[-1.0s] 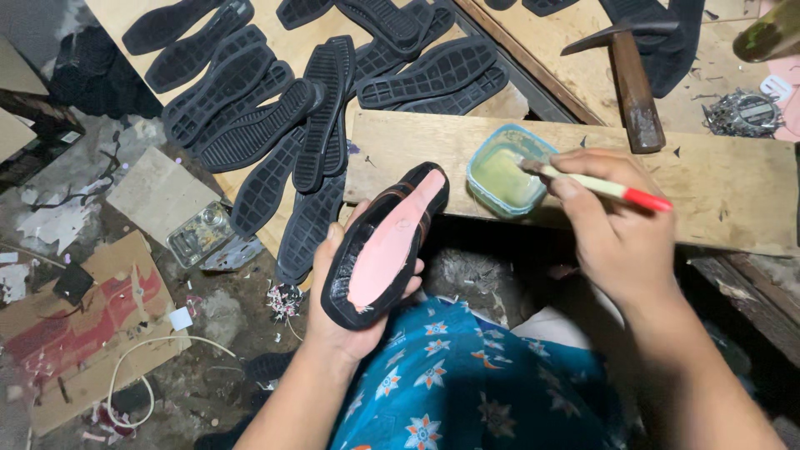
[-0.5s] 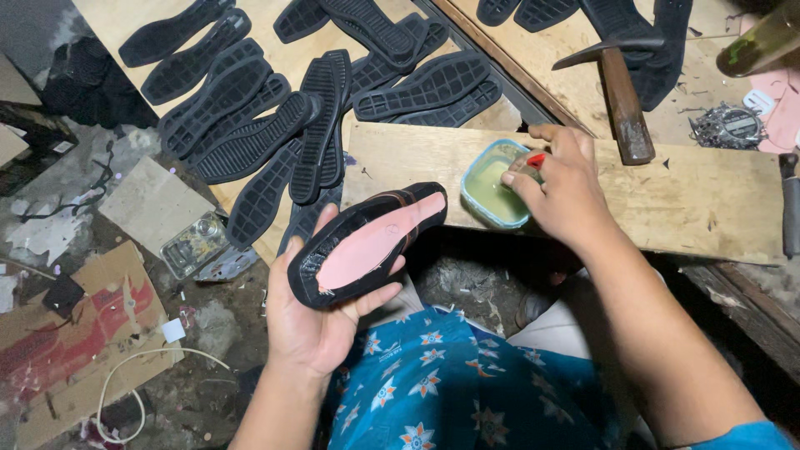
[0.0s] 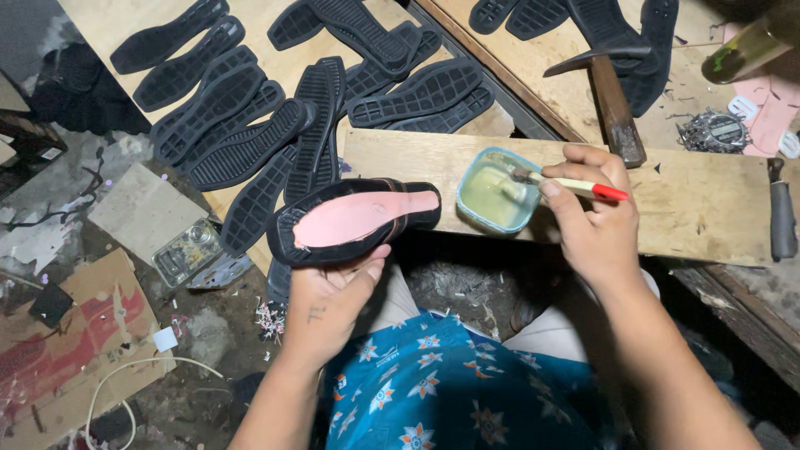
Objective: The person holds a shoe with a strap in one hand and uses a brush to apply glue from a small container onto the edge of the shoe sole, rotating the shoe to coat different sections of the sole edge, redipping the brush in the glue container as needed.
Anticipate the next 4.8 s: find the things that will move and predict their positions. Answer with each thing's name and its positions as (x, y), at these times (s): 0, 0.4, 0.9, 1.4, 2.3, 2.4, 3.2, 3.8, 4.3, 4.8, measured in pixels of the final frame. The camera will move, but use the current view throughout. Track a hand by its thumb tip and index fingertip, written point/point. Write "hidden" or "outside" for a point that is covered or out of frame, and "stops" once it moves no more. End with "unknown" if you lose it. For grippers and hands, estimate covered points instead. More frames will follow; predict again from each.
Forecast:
black strapped shoe with pink underside: (354, 221) (355, 229) (393, 244) (415, 254) (408, 250) (407, 251) (408, 254) (414, 287) (429, 299) (426, 295)
glue brush with red-tipped cream handle: (569, 185) (579, 200) (585, 241) (563, 296) (559, 351) (555, 360) (555, 370) (572, 366) (574, 367) (560, 388)
left hand: (375, 267)/(357, 220) (379, 269)/(323, 193) (420, 281)/(372, 212) (444, 288)/(407, 229) (441, 286)/(404, 223) (441, 285)/(402, 222) (449, 287)/(398, 216) (436, 321)/(396, 228) (449, 327)/(419, 240) (449, 327)/(416, 239)
right hand: (550, 188)/(553, 175) (566, 198)/(562, 191) (582, 250)/(558, 237) (512, 308)/(515, 285) (498, 343)/(506, 315) (497, 352)/(505, 326) (498, 354)/(505, 326) (514, 353)/(533, 332) (512, 353)/(524, 326) (504, 366)/(520, 350)

